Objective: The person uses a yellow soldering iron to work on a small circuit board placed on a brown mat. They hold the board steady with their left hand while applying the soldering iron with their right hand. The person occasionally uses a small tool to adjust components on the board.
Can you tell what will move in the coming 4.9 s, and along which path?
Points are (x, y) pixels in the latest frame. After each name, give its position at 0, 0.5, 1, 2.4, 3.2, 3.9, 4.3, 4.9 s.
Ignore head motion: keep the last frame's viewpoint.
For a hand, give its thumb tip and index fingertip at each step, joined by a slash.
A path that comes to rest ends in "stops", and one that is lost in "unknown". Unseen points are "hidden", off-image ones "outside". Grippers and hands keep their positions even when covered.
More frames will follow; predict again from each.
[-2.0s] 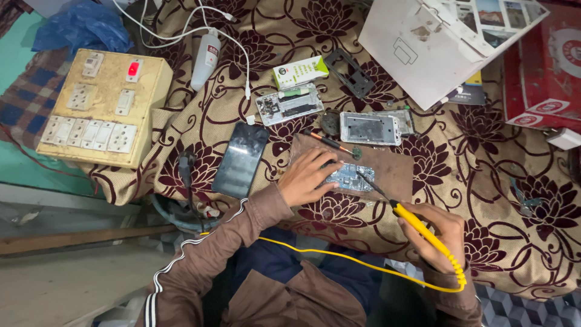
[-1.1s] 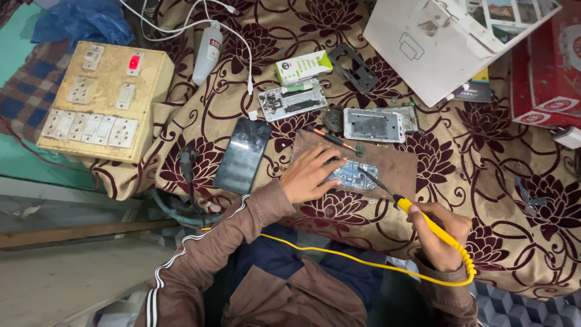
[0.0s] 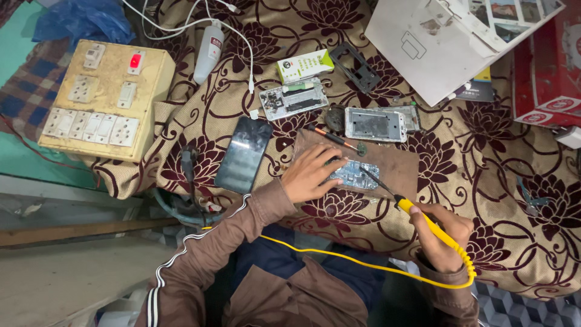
right hand: (413, 210)/(413, 204) (415, 210)/(414, 208) (417, 208)/(412, 211) (408, 207)/(408, 207) (421, 202)/(415, 207) (424, 203)/(420, 207) (425, 204)/(420, 208) (420, 206)/(416, 209)

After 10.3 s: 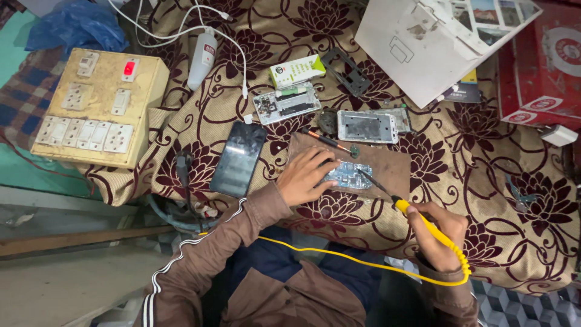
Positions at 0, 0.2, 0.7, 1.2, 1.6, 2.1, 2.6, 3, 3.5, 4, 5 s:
yellow soldering iron: (412, 213) (415, 214) (414, 214) (413, 213) (419, 212) (418, 214) (429, 211) (431, 216) (427, 217) (423, 215) (420, 216)
right hand: (411, 210)/(412, 206) (413, 211)/(413, 208) (412, 212)/(413, 206) (412, 211)/(412, 206) (417, 209)/(419, 205) (417, 209)/(417, 206) (427, 208)/(429, 203) (429, 213)/(430, 210) (425, 216)/(425, 213) (421, 214)/(421, 211) (417, 217)/(416, 212)

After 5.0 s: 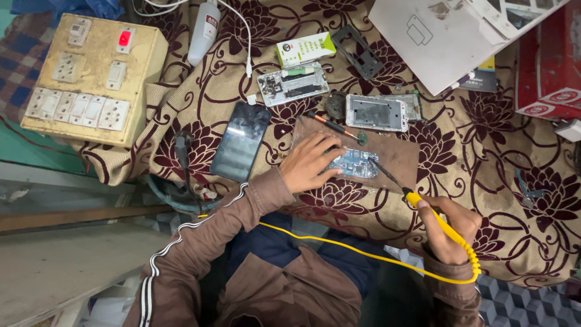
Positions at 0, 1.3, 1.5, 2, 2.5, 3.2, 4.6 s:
small black and orange screwdriver: (335, 127) (335, 127) (334, 125) (336, 119) (319, 122) (325, 142) (332, 144)
left hand: (339, 173)/(343, 150) (338, 157)/(339, 141) (325, 126)/(332, 113) (330, 125)/(332, 114) (322, 129)/(324, 124) (328, 147)/(335, 143) (335, 147)/(336, 147)
right hand: (420, 208)/(419, 202) (420, 201)/(418, 197) (418, 198)/(416, 195) (417, 197)/(416, 194) (419, 200)/(418, 196) (420, 202)/(420, 198) (425, 204)/(424, 202)

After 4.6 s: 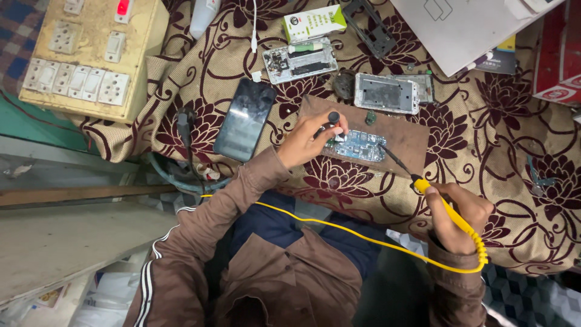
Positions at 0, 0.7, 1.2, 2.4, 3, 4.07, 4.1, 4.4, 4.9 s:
yellow soldering iron: (431, 193) (427, 194) (425, 194) (424, 196) (419, 195) (416, 197) (415, 197) (410, 196) (417, 197)
right hand: (430, 190)/(430, 188) (426, 189)/(427, 188) (425, 191)/(425, 187) (423, 195)/(424, 191) (419, 191)/(420, 188) (413, 195)/(413, 192) (412, 194)/(413, 191) (408, 193)/(411, 189) (415, 192)/(417, 188)

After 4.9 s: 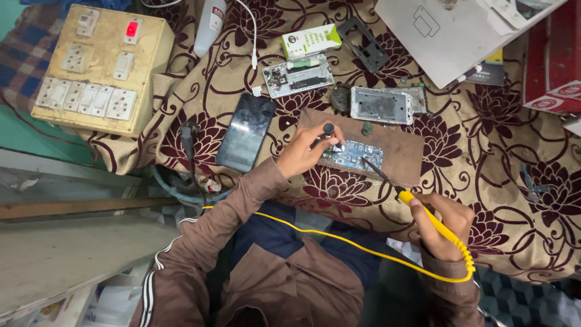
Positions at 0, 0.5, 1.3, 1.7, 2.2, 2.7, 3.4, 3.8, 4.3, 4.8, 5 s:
yellow soldering iron: (416, 205) (409, 204) (413, 204) (407, 205) (405, 204) (406, 205) (404, 207) (400, 210) stops
right hand: (414, 201)/(416, 197) (406, 201)/(409, 197) (412, 202)/(412, 196) (406, 202)/(407, 196) (402, 202)/(405, 198) (404, 202)/(406, 198) (401, 204)/(405, 200) (397, 208)/(399, 206) (396, 208)/(399, 206) stops

